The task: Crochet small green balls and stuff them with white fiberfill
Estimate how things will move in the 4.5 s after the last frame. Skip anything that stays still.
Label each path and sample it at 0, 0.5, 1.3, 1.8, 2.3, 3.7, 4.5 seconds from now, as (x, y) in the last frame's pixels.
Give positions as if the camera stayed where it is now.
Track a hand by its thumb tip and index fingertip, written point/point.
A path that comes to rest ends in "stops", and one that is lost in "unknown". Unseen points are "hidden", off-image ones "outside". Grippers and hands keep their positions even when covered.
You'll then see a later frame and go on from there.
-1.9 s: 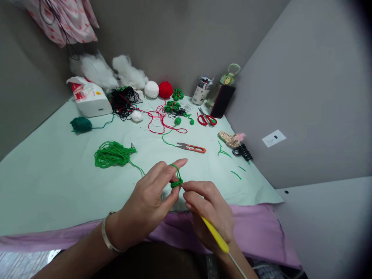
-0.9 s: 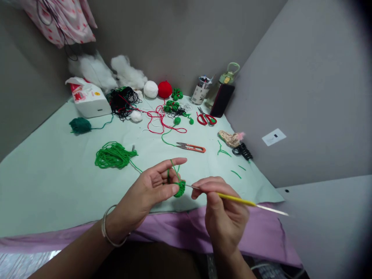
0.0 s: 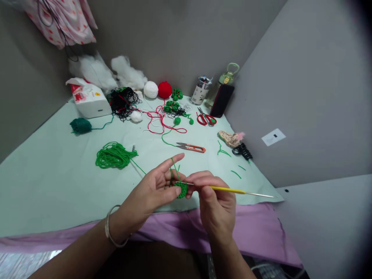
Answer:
yellow-handled crochet hook: (224, 189) (224, 175) (203, 228) (217, 183) (221, 174) (233, 210) (225, 175)
small green crochet ball: (181, 190) (179, 191) (182, 186) (190, 190) (182, 190) (178, 188) (180, 188)
left hand: (187, 188)/(185, 155) (185, 190)/(192, 163) (190, 186)/(172, 147) (191, 192)/(171, 147) (189, 192)/(182, 152) (186, 182)/(181, 156) (184, 177)/(191, 165)
right hand: (203, 187)/(193, 186) (211, 176)/(203, 182) (189, 193)/(180, 187) (201, 182)/(196, 182) (208, 176)/(201, 182) (199, 194)/(195, 188) (208, 173)/(203, 177)

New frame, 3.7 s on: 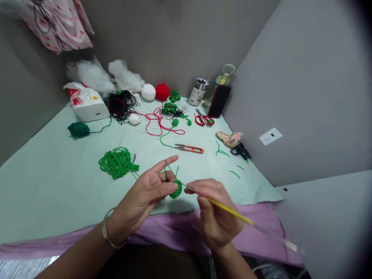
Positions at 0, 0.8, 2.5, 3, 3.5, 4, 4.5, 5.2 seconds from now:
yellow-handled crochet hook: (229, 210) (222, 175) (233, 127) (195, 127) (190, 149) (199, 152) (208, 123) (164, 179)
small green crochet ball: (176, 189) (177, 189) (227, 145) (186, 138) (171, 142) (169, 153) (151, 127) (164, 127)
loose bundle of green yarn: (117, 163) (117, 163) hidden (98, 143) stops
left hand: (183, 184)/(179, 157) (181, 179)/(188, 166) unknown
right hand: (196, 195)/(191, 189) (205, 174)/(200, 177) (227, 126)/(223, 132) (186, 124)/(183, 129) (173, 134)/(166, 129) (179, 130)/(172, 121) (194, 121)/(188, 120) (166, 130)/(164, 131)

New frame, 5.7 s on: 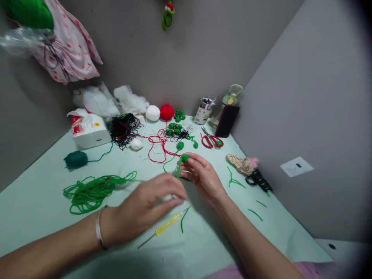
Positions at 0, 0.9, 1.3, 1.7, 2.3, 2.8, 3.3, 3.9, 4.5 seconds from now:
small green crochet ball: (185, 159) (183, 172) (180, 172) (179, 170) (178, 174) (172, 165) (177, 165) (177, 169) (177, 170)
left hand: (181, 198)/(186, 203) (180, 170)/(178, 172) (174, 171)/(175, 176) (173, 170)/(175, 173) (172, 171)/(176, 175) (170, 166)/(169, 167) (176, 169)/(172, 171) (174, 173)/(171, 174) (176, 170)/(174, 170)
right hand: (186, 159)/(184, 157) (179, 166)/(177, 168) (177, 163)/(174, 163) (176, 161)/(172, 163) (174, 163)/(171, 168) (172, 164)/(177, 173) (173, 168)/(182, 171) (179, 174)/(180, 175) (178, 173)/(179, 177)

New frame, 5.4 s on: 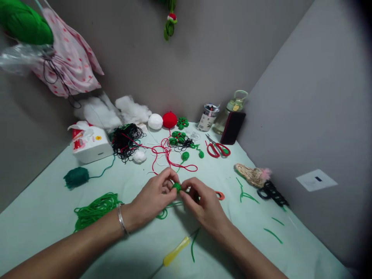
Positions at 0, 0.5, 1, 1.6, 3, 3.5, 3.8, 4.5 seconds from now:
small green crochet ball: (177, 188) (170, 200) (160, 197) (160, 197) (163, 188) (166, 188) (165, 193) hidden
large clump of white fiberfill: (133, 111) (136, 110) (140, 87) (185, 158) (124, 111) stops
small tuft of white fiberfill: hidden hidden hidden (222, 172) (141, 187) (151, 196) (153, 197) (163, 189)
left hand: (178, 193)/(178, 187) (139, 112)/(136, 99) (134, 88)/(134, 88) (160, 151)/(159, 145) (155, 178)/(153, 177) (166, 194)/(166, 187) (166, 198)/(167, 192) (153, 201)/(164, 177)
right hand: (182, 191)/(183, 192) (172, 201)/(173, 209) (186, 184)/(185, 179) (212, 173)/(212, 163) (166, 190)/(162, 192) (169, 190)/(171, 192) (182, 181)/(189, 190) (168, 196)/(182, 204)

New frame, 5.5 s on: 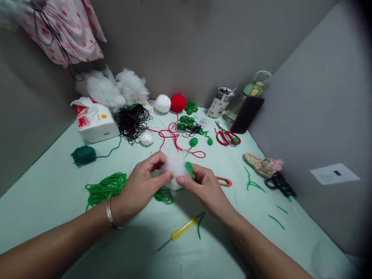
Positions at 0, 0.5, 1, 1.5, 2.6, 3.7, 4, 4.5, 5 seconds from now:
small green crochet ball: (189, 168) (201, 159) (193, 160) hidden (184, 166) (176, 173) (180, 173) (178, 167) (176, 172)
small tuft of white fiberfill: (176, 170) (128, 125) (149, 142) (172, 169) (179, 180) (168, 181) (171, 181) (170, 178) (164, 173)
left hand: (174, 169)/(164, 171) (135, 123)/(127, 127) (153, 140)/(156, 137) (177, 169)/(175, 161) (184, 175)/(177, 176) (170, 177)/(168, 176) (177, 179)/(175, 176) (183, 175)/(174, 176) (177, 171)/(172, 171)
right hand: (179, 174)/(188, 183) (192, 166)/(205, 175) (185, 166)/(183, 172) (183, 165)/(188, 183) (182, 167)/(193, 187) (176, 189)/(181, 203) (180, 182)/(194, 195) (181, 179)/(184, 195) (191, 179)/(196, 188)

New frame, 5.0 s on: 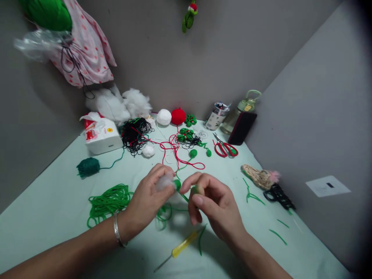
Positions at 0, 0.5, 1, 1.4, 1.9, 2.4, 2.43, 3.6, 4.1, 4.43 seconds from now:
small tuft of white fiberfill: (166, 185) (167, 198) (174, 189) (173, 189) (173, 193) (170, 194) (170, 195) (165, 193) (166, 190) (170, 197)
left hand: (177, 184)/(173, 184) (180, 185)/(170, 181) (180, 186)/(179, 186) (179, 182)/(179, 176) (183, 185)/(178, 184) (174, 195)/(173, 187) (174, 196)/(173, 189) (176, 181)/(170, 179) (177, 184)/(168, 180) (183, 187)/(177, 190)
right hand: (190, 191)/(195, 200) (179, 192)/(185, 200) (184, 186)/(192, 199) (184, 183)/(189, 199) (179, 186)/(187, 200) (175, 193)/(187, 208) (175, 193)/(188, 208) (180, 193)/(187, 206) (175, 191)/(182, 206) (180, 191)/(191, 205)

